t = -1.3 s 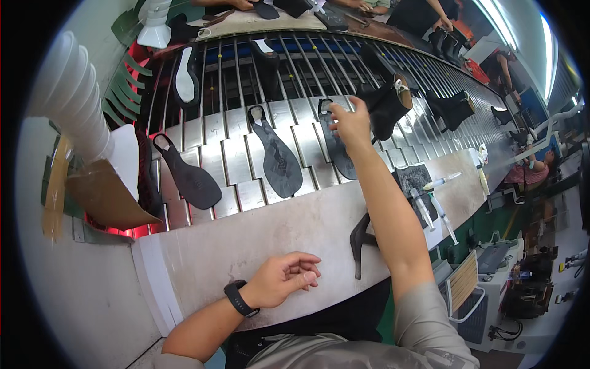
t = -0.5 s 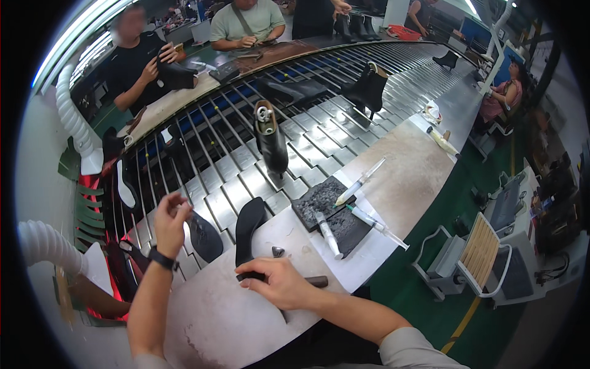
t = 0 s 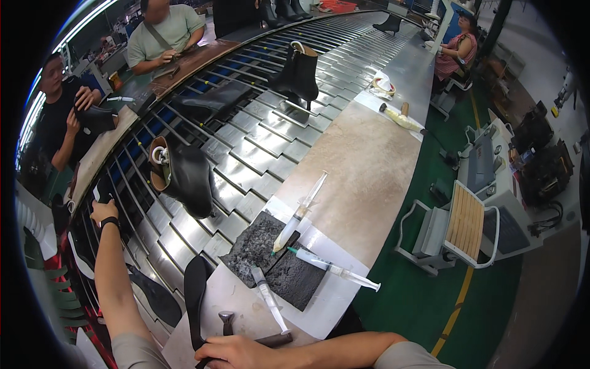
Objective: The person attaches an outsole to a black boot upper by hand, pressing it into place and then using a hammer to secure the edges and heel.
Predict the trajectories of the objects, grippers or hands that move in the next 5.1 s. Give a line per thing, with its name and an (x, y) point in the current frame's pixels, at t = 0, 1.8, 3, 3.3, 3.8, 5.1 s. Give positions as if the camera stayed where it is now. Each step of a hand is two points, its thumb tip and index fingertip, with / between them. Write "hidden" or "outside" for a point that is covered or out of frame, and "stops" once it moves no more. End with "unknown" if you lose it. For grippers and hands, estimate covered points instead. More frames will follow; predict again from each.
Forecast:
black pointed ankle boot upper: (104, 192) outside outside outside outside outside
black outsole with thin heel: (195, 295) (204, 340) outside hidden hidden hidden
right hand: (212, 366)/(202, 358) outside outside unknown

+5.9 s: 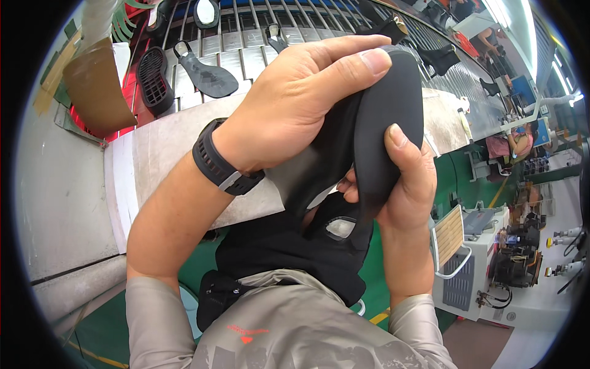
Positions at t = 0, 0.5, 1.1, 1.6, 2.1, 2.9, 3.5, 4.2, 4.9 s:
black pointed ankle boot upper: (323, 152) (342, 121) (278, 192) (252, 186) (248, 215) (264, 169) (260, 173) (268, 154) (272, 153)
black outsole with thin heel: (385, 134) (373, 163) (303, 257) (280, 273) (237, 282) (255, 207) (252, 205) (261, 200) (272, 197)
left hand: (381, 51)/(391, 46) (362, 125)/(368, 68) (259, 324)/(303, 140) (258, 301)/(260, 170) (181, 295)/(203, 183) (223, 214)/(217, 187) (225, 205)/(220, 187) (244, 197)/(235, 184) (254, 191)/(242, 170)
right hand: (397, 123)/(361, 125) (377, 178)/(343, 164) (325, 256)/(307, 248) (289, 272)/(298, 275) (251, 289)/(270, 281) (270, 203)/(284, 193) (276, 203)/(291, 195) (266, 191)/(288, 187) (290, 194)/(305, 182)

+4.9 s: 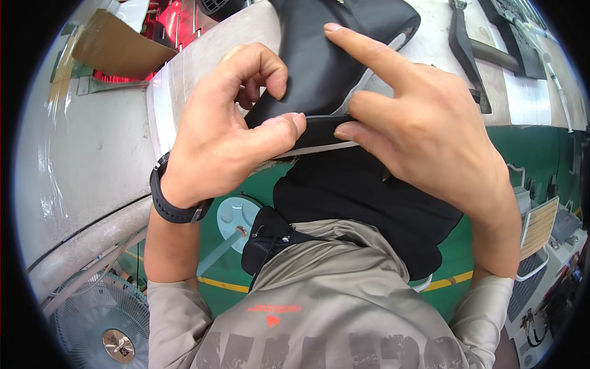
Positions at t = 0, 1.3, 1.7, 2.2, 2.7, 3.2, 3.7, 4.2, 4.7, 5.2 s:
black pointed ankle boot upper: (323, 60) (331, 68) (290, 75) (269, 68) (320, 73) (323, 75) (330, 84) (327, 71) (335, 75) (287, 38)
black outsole with thin heel: (323, 132) (405, 97) (321, 86) (306, 63) (369, 71) (378, 85) (385, 87) (380, 73) (385, 82) (315, 66)
left hand: (291, 123)/(269, 90) outside (325, 17)/outside outside outside outside outside outside outside (289, 116)/(225, 29)
right hand: (360, 128)/(383, 114) (505, 53)/(490, 4) (336, 63)/(308, 2) (336, 52)/(317, 5) outside (360, 4)/(402, 46) (358, 37)/(427, 49) (349, 131)/(377, 47) (358, 46)/(361, 22) (360, 70)/outside

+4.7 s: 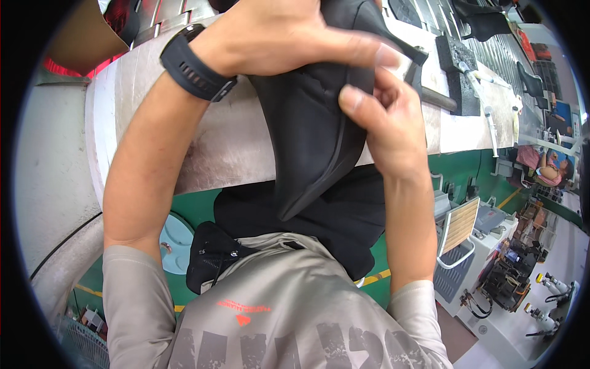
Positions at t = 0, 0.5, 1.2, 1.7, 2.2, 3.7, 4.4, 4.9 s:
black pointed ankle boot upper: (309, 115) (283, 76) (264, 89) (245, 95) (306, 87) (339, 93) (316, 88) (303, 95)
black outsole with thin heel: (353, 129) (305, 111) (288, 139) (282, 150) (330, 110) (357, 114) (367, 110) (341, 119)
cobbler's hammer: (429, 95) (429, 95) (429, 95) (429, 95) (429, 95) (426, 179) (410, 161) (357, 204)
left hand: (387, 34)/(370, 10) (267, 153)/(232, 51) (266, 176)/(252, 102) (270, 174)/(264, 119) (320, 130)/(336, 36) (340, 127)/(366, 66) (333, 115)/(364, 54) (367, 87)/(369, 56)
right hand: (337, 93)/(336, 63) (337, 117)/(361, 47) (323, 131)/(334, 70) (281, 162)/(299, 89) (346, 112)/(367, 34) (400, 167)/(410, 135) (374, 158)/(396, 122) (322, 183)/(339, 147)

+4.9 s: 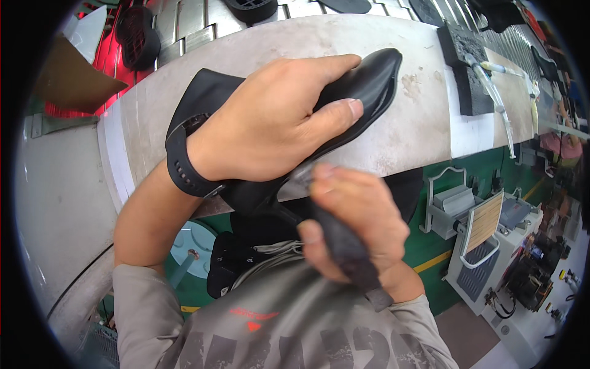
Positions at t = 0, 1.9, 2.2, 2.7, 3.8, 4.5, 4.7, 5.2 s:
black pointed ankle boot upper: (286, 125) (306, 122) (306, 122) (313, 125) (304, 129) (258, 135) (264, 145) (270, 142)
black outsole with thin heel: (327, 145) (330, 146) (334, 155) (351, 145) (422, 135) (334, 137) (335, 144) (332, 139)
cobbler's hammer: (339, 238) (439, 116) (435, 147) (457, 86) outside (373, 299) (360, 311) (414, 212)
left hand: (350, 109)/(355, 68) (320, 163)/(350, 62) (322, 159)/(352, 61) (322, 158)/(354, 59) unknown
right hand: (310, 213)/(319, 181) (422, 127)/(410, 93) (409, 152)/(412, 106) (442, 67)/(420, 56) outside (347, 294)/(359, 276) (338, 307)/(350, 293) (389, 209)/(381, 181)

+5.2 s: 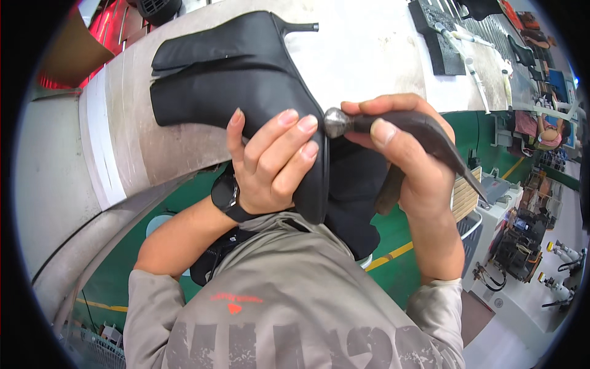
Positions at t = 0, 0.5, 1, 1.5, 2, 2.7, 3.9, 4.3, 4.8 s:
black pointed ankle boot upper: (254, 92) (244, 104) (240, 111) (170, 76) (493, 25) outside stops
black outsole with thin heel: (312, 97) (302, 118) (309, 137) (194, 107) (425, 15) outside hidden hidden hidden
cobbler's hammer: (406, 134) (385, 91) (361, 30) (388, 49) stops
flat black outsole: outside outside outside outside outside outside hidden (283, 18) (275, 21)
black ankle boot upper with white insole: outside outside outside outside outside outside hidden (154, 88) (126, 130)
left hand: (322, 162)/(308, 145) (307, 170)/(307, 174) (329, 179)/(321, 184) (88, 195)/(105, 131) (347, 17)/(345, 9) (367, 20)/outside unknown
right hand: (383, 123)/(370, 102) (343, 84)/(333, 77) (319, 41)/(305, 35) (358, 73)/(351, 32) (527, 59)/(501, 35) unknown

